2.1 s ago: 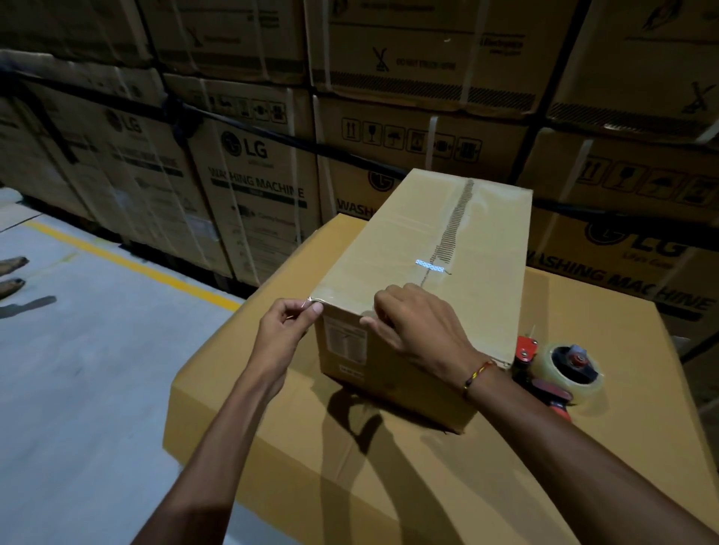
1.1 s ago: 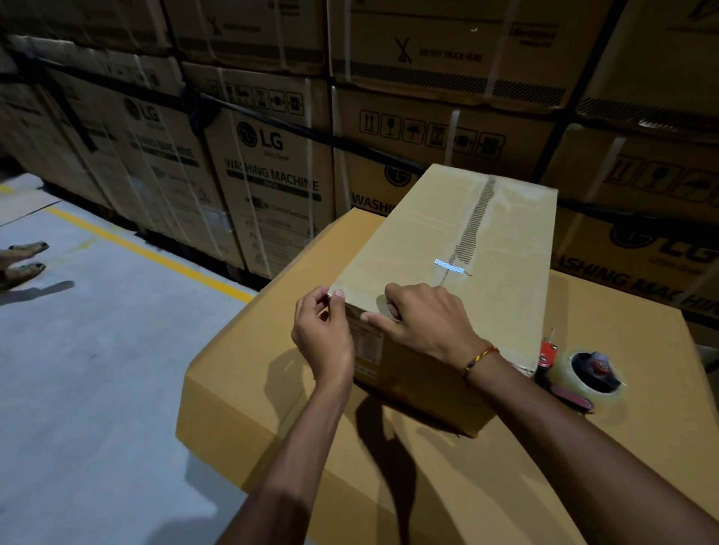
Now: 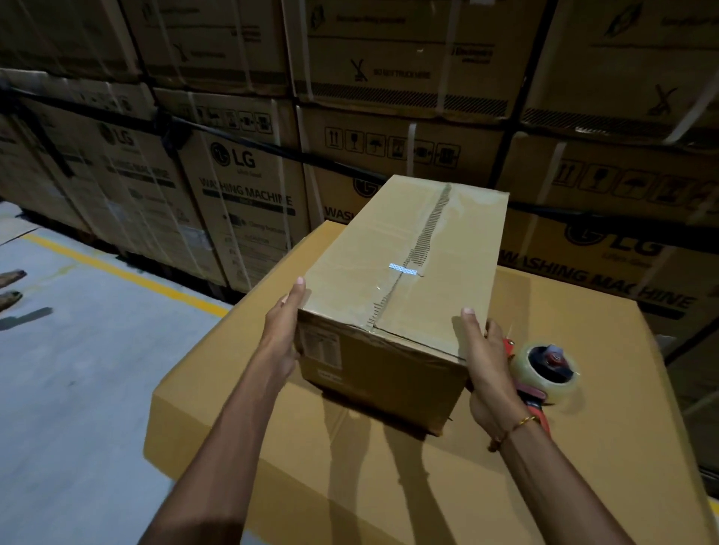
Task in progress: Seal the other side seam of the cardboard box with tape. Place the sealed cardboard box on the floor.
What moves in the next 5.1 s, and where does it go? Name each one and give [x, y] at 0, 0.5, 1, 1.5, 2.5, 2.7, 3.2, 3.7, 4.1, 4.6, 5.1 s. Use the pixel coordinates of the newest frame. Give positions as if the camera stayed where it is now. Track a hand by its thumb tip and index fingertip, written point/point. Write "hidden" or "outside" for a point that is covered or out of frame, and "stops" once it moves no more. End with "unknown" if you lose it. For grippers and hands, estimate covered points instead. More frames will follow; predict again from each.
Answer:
cardboard box with blue-white sticker: [402, 292] [349, 276] [221, 252] [99, 228] [194, 359] [199, 361] [205, 357] [205, 357] [205, 357] hidden hidden
left hand: [305, 276]/[310, 290] [272, 265]/[279, 266] [140, 248]/[159, 243] [13, 227]/[33, 221] [155, 373]/[162, 365] [154, 383]/[159, 377] [60, 384]/[61, 387] [62, 382]/[63, 392] [135, 457]/[138, 472] outside outside
right hand: [464, 303]/[485, 310] [374, 303]/[412, 298] [217, 278]/[261, 271] [86, 253]/[130, 250] [192, 390]/[213, 384] [195, 404]/[210, 401] [89, 413]/[87, 412] [40, 483]/[47, 475] outside outside outside

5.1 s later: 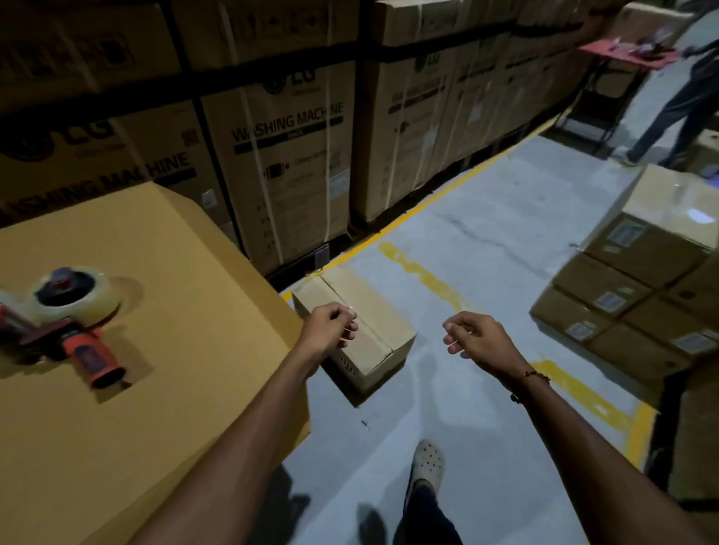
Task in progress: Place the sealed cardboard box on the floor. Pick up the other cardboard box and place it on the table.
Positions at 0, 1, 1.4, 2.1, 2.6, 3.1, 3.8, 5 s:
cardboard box with worn flaps and dark logo: [357, 334] [357, 334] [360, 318] [418, 166] [413, 18] outside outside outside
left hand: [347, 312]/[355, 321] [346, 329]/[333, 331] [342, 328]/[336, 330] [392, 167]/[368, 156] [358, 32]/outside unknown
right hand: [451, 327]/[445, 333] [394, 311]/[395, 309] [388, 310]/[387, 304] [468, 179]/[466, 163] [490, 58]/[489, 20] [119, 91]/outside outside outside

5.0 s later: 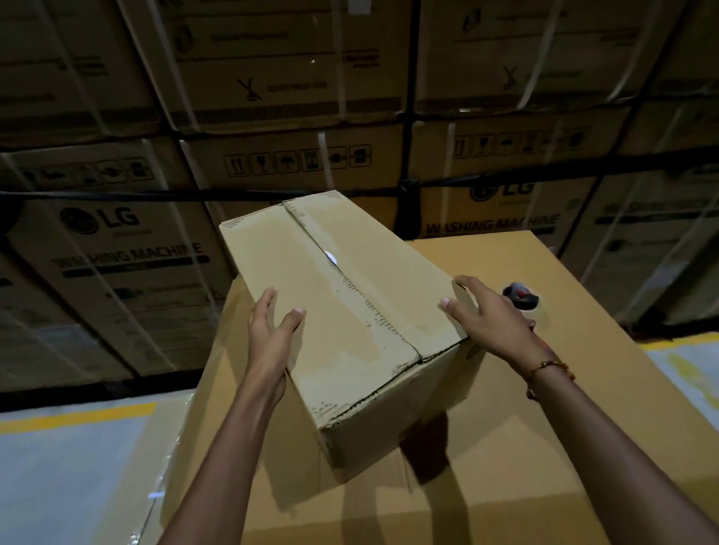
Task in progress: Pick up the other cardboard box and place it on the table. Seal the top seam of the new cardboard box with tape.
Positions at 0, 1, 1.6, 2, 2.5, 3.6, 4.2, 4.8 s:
cardboard box with worn flaps and dark logo: [354, 326] [362, 299] stops
red and black tape dispenser: [519, 306] [516, 323] [525, 266] [505, 194] [425, 191] [384, 189] [389, 189] [390, 186]
left hand: [301, 309]/[276, 285] [486, 252]/[479, 248] [488, 240]/[471, 222] [481, 205]/[478, 178] [362, 188]/[356, 161] [318, 188]/[321, 162] [332, 191]/[329, 168] [321, 186]/[320, 187]
right hand: [443, 298]/[454, 278] [535, 328]/[543, 348] [537, 278]/[541, 292] [523, 206]/[521, 224] [421, 203]/[424, 223] [373, 201]/[379, 220] [376, 200]/[383, 220] [377, 199]/[385, 219]

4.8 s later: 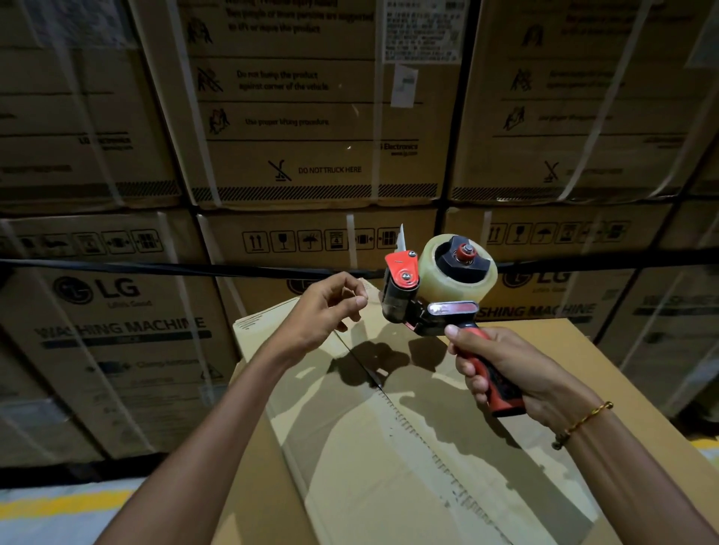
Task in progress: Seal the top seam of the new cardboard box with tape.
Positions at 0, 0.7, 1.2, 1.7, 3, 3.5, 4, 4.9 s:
red and black tape dispenser: [447, 301] [452, 289] [453, 284] [440, 266] [370, 299] [363, 305] [361, 311] [356, 313]
left hand: [365, 299]/[364, 300] [372, 323]/[370, 327] [362, 337]/[368, 329] [355, 277]/[403, 327] [305, 274]/[301, 289] [310, 280]/[307, 291] [312, 285]/[307, 294] [306, 289]/[297, 303]
right hand: [443, 331]/[448, 350] [442, 317]/[448, 334] [444, 314]/[450, 327] [436, 305]/[441, 302] [370, 338]/[379, 336] [360, 349]/[374, 352] [359, 355]/[373, 351] [357, 358]/[369, 351]

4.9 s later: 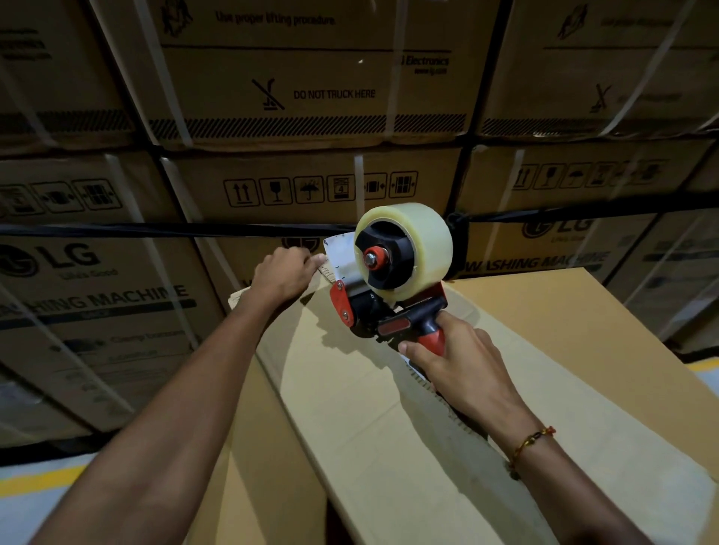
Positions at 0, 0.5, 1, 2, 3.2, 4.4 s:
red and black tape dispenser: [393, 283] [379, 291] [411, 318] [462, 363] [576, 452] outside
left hand: [315, 252]/[304, 268] [311, 290]/[310, 281] [331, 276]/[328, 246] [351, 309]/[346, 271] [419, 393]/[407, 356] [509, 505]/[486, 463]
right hand: [401, 340]/[411, 329] [396, 348]/[415, 340] [438, 382]/[456, 378] [503, 439]/[521, 424] [626, 544]/[643, 543] outside

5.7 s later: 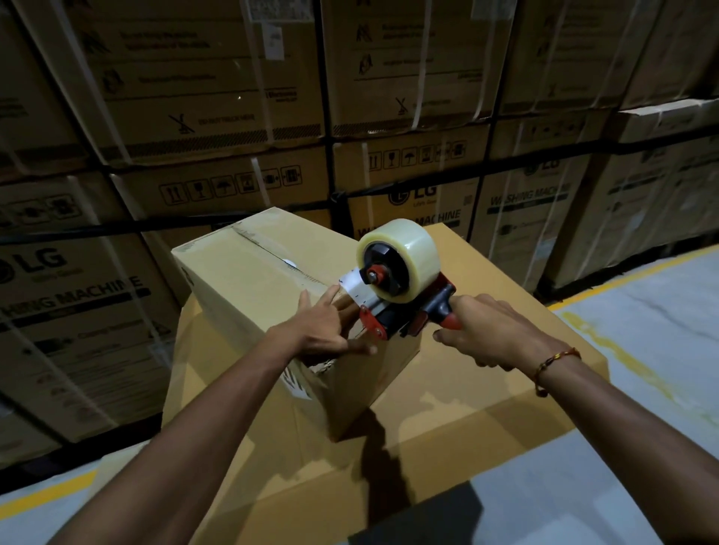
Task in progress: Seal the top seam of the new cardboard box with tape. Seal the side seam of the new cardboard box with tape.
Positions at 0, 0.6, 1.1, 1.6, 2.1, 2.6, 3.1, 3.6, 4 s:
cardboard box with worn flaps and dark logo: [303, 309] [303, 309] [303, 309] [303, 309] [303, 309] [318, 304] [317, 307] [347, 304] [349, 305]
red and black tape dispenser: [402, 287] [412, 310] [406, 309] [452, 350] [474, 289] [433, 225] [411, 212] [432, 218] [409, 200]
left hand: [374, 345]/[371, 302] [365, 342]/[367, 296] [363, 276]/[364, 286] [361, 285]/[360, 286] [398, 324]/[359, 293] [390, 306]/[367, 285] [317, 313]/[265, 315] [338, 293]/[313, 286] [363, 269]/[360, 273]
right hand: [436, 328]/[449, 323] [438, 354]/[453, 353] [442, 346]/[455, 343] [456, 394]/[467, 409] [457, 323]/[469, 332] [422, 260]/[425, 262] [406, 248]/[403, 250] [430, 248]/[427, 254] [403, 227]/[399, 232]

